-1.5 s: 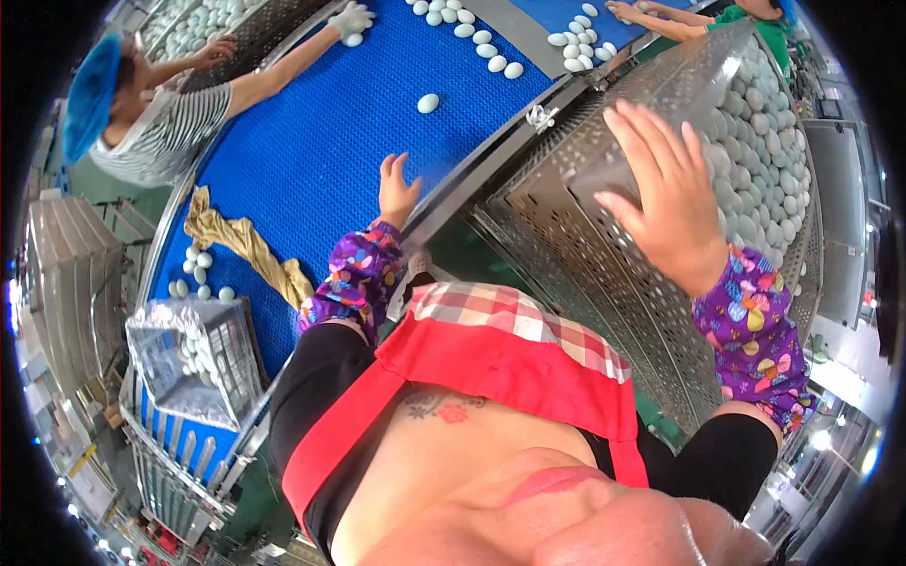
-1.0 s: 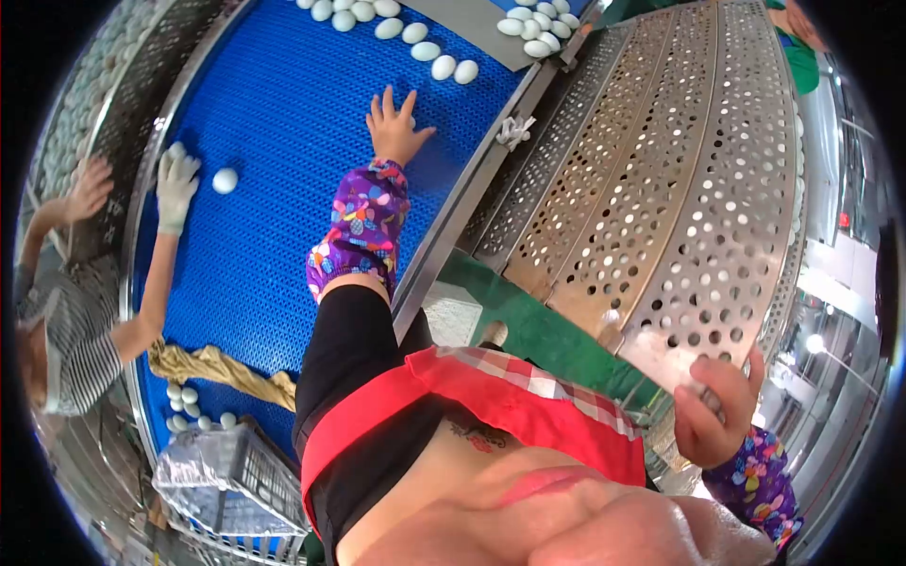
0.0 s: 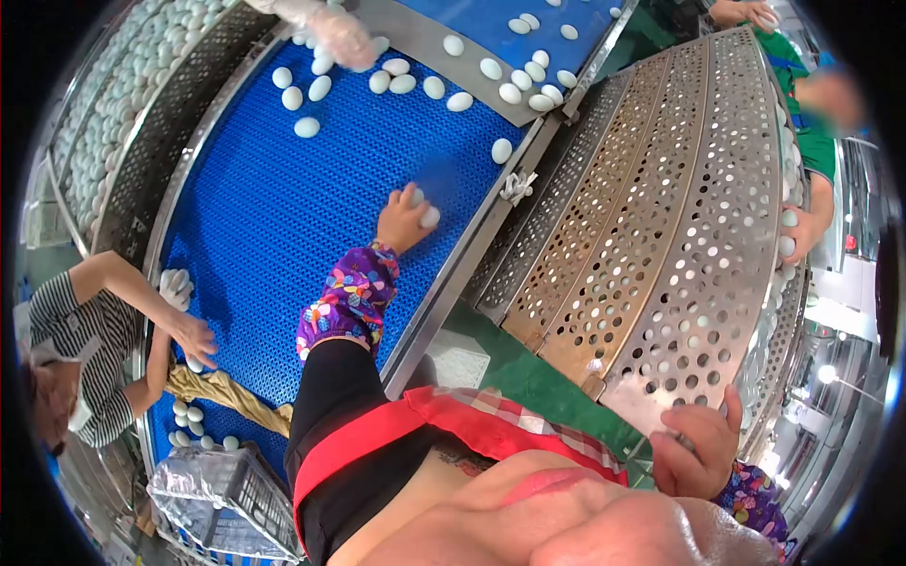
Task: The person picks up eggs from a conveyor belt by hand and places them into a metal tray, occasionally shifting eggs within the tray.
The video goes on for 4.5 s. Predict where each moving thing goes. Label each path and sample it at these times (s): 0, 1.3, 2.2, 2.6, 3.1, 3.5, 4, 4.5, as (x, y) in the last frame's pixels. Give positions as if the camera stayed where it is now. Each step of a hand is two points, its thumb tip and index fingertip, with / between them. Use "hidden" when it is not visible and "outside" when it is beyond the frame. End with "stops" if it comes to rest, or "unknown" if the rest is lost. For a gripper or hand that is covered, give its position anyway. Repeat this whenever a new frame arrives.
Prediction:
handful of pale duck eggs: (423, 209) (799, 491) (786, 411) (791, 418) (782, 436) (774, 436) (763, 429) (767, 427)
white duck egg: hidden (771, 404) (771, 404) (776, 400) (773, 388) (793, 378) (788, 368) (776, 339)
left hand: (431, 225)/(428, 206) (789, 468)/(801, 431) (781, 398)/(785, 377) (797, 398)/(792, 389) (793, 412)/(784, 406) (763, 426)/(776, 413) (764, 422)/(767, 404) (760, 426)/(771, 419)
right hand: (664, 447)/(655, 442) (800, 342)/(802, 330) (796, 364)/(793, 358) (769, 394)/(780, 393) (764, 390)/(774, 372) (788, 375)/(792, 361) (786, 367)/(787, 356) (769, 340)/(776, 318)

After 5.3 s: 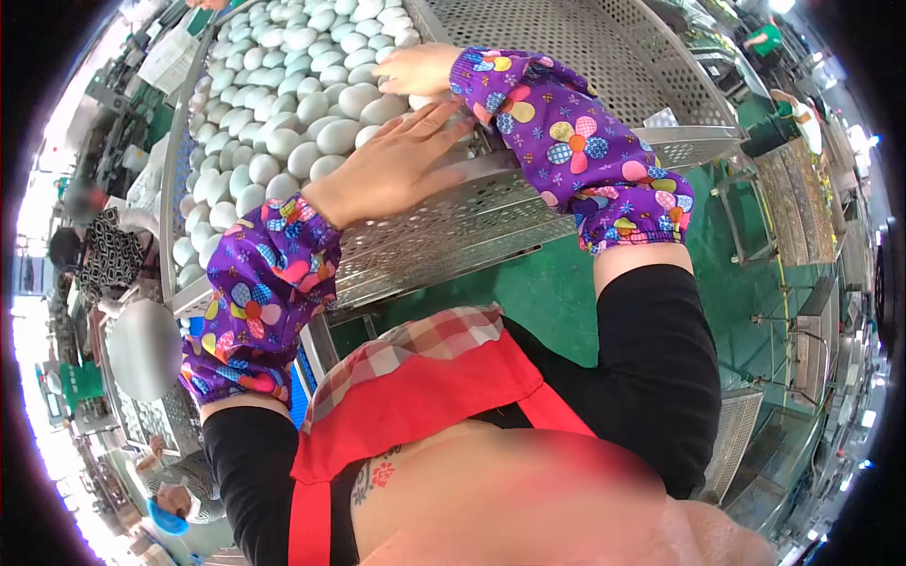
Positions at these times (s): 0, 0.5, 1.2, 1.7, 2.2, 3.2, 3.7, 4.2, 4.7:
handful of pale duck eggs: hidden hidden (293, 336) (293, 336) (257, 244) (281, 302) (288, 311) (265, 349) (210, 382)
left hand: (459, 177)/(470, 126) (294, 291)/(290, 264) (293, 383)/(274, 374) (275, 321)/(254, 317) (262, 261)/(246, 244) (271, 304)/(259, 299) (279, 318)/(268, 312) (235, 359)/(240, 346) (185, 400)/(187, 378)
right hand: (383, 85)/(382, 76) (376, 67)/(374, 43) (203, 333)/(161, 323) (221, 312)/(181, 281) (222, 304)/(195, 281) (219, 299)/(178, 284) (218, 295)/(175, 282) (204, 307)/(166, 290) (193, 317)/(141, 312)

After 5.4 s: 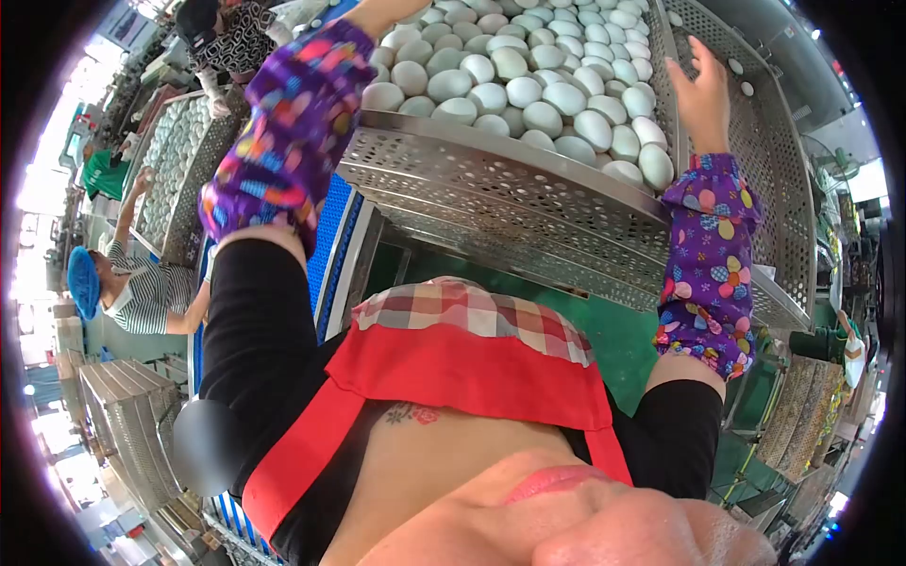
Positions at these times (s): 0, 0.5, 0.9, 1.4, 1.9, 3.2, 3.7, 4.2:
handful of pale duck eggs: (330, 81) (409, 5) (410, 9) hidden hidden hidden hidden hidden
handful of pale duck eggs: hidden hidden hidden hidden (272, 218) (282, 201) (315, 207) (287, 209)
left hand: outside (424, 9)/outside (420, 8)/(411, 3) (290, 45)/(273, 12) (309, 292)/(285, 286) (308, 203)/(298, 197) (332, 217)/(326, 207) (274, 210)/(288, 203)
right hand: (670, 59)/(692, 39) (647, 63)/(666, 33) (646, 68)/(662, 37) (663, 63)/(677, 38) (300, 139)/(276, 101) (332, 133)/(285, 93) (330, 128)/(285, 91) (327, 136)/(287, 92)

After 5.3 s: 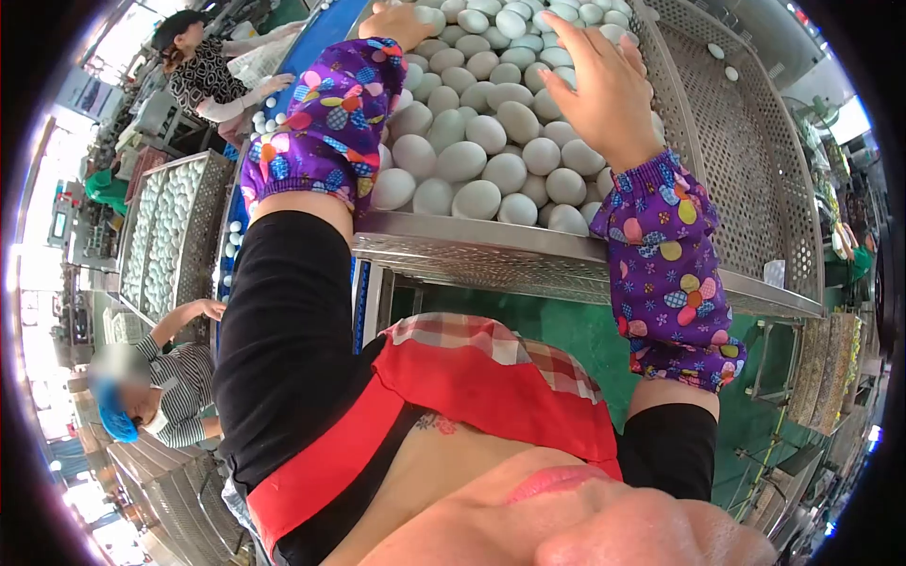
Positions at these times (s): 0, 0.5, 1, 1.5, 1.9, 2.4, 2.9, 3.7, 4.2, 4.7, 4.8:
handful of pale duck eggs: (422, 20) (406, 30) (395, 38) hidden hidden hidden hidden hidden hidden hidden hidden
left hand: (431, 18)/(406, 3) (410, 36)/(403, 39) (374, 59)/(375, 50) (356, 126)/(356, 88) (396, 57)/(391, 33) (404, 46)/(408, 31) (412, 91)/(414, 61) (308, 300)/(290, 289) (344, 229)/(329, 210) (338, 164)/(317, 158) (341, 165)/(324, 159)
right hand: (547, 70)/(543, 17) (526, 83)/(516, 30) (509, 88)/(496, 34) (504, 93)/(486, 40) (505, 97)/(490, 43) (506, 98)/(494, 44) (504, 103)/(489, 48) (334, 278)/(272, 240) (329, 242)/(294, 186) (345, 231)/(311, 190) (344, 236)/(303, 193)

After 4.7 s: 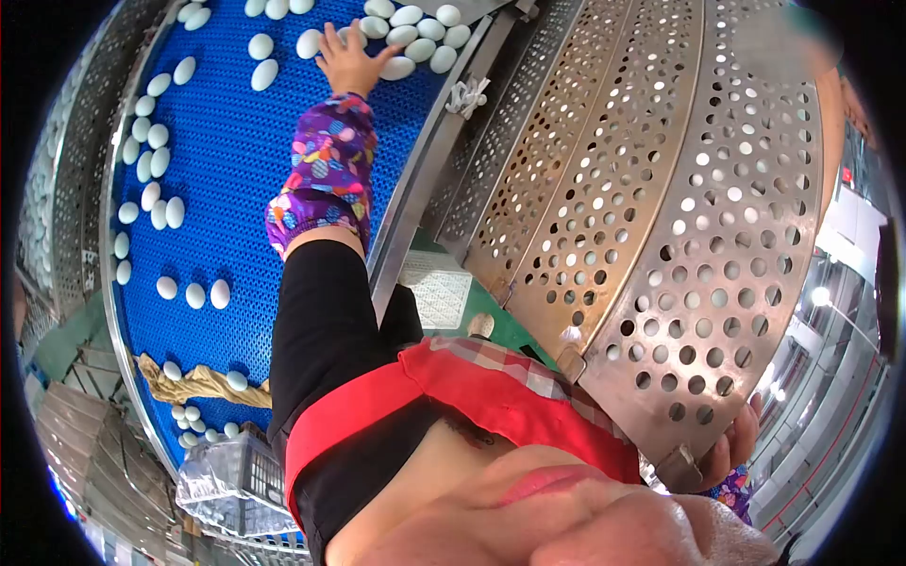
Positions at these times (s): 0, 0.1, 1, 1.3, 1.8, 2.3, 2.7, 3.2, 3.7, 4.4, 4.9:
handful of pale duck eggs: (350, 38) (358, 36) (392, 130) (339, 181) hidden (805, 201) (799, 214) (795, 216) (795, 216) hidden hidden
handful of pale duck eggs: hidden hidden hidden hidden hidden hidden hidden hidden hidden (350, 42) (366, 19)
left hand: (398, 48)/(364, 22) (397, 48)/(367, 25) (408, 150)/(400, 128) (331, 160)/(337, 151) unknown
right hand: (682, 441)/(722, 439) (678, 444)/(717, 443) (659, 457)/(714, 438) (671, 451)/(716, 444) (668, 497)/(718, 512) (762, 439)/(773, 443) (760, 439)/(769, 438) (751, 436)/(760, 432) (741, 447)/(755, 444) (656, 486)/(736, 472) (671, 481)/(711, 461)

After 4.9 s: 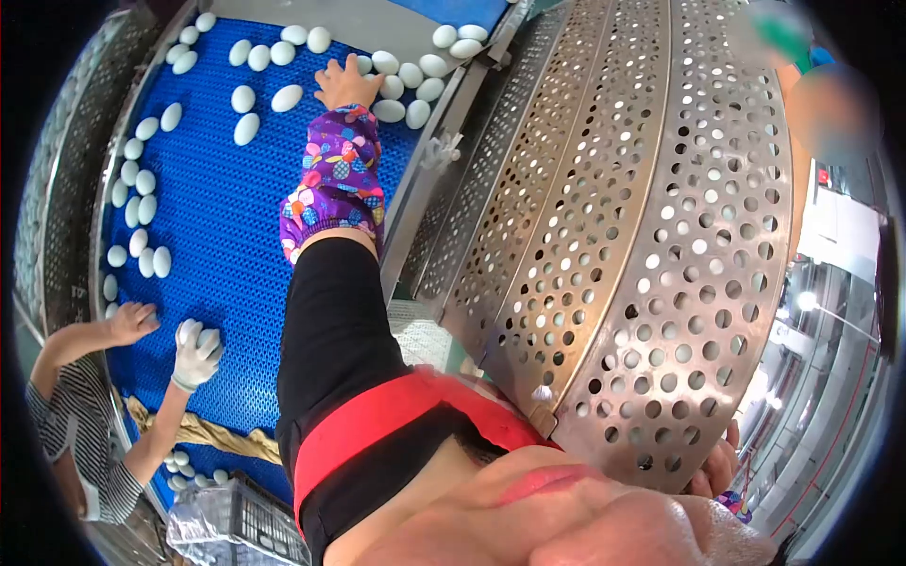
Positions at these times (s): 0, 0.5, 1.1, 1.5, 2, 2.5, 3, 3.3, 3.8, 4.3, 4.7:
handful of pale duck eggs: (351, 75) (365, 152) (327, 216) (848, 454) (768, 294) (757, 310) hidden hidden hidden hidden hidden
handful of pale duck eggs: hidden (357, 247) (357, 247) (357, 247) (357, 247) (357, 247) (357, 247) (357, 247) (390, 244) (421, 98) (415, 107)
left hand: (383, 77)/(355, 57) (380, 168)/(374, 146) (339, 210)/(324, 207) unknown
right hand: (656, 500)/(690, 479) (640, 509)/(683, 475) (638, 512)/(695, 492) (659, 531)/(699, 542) (810, 403)/(821, 406) (801, 408)/(816, 410) (796, 410)/(811, 406) (728, 502)/(757, 495) (768, 514)/(815, 471) (782, 465)/(823, 433) (774, 465)/(815, 434)

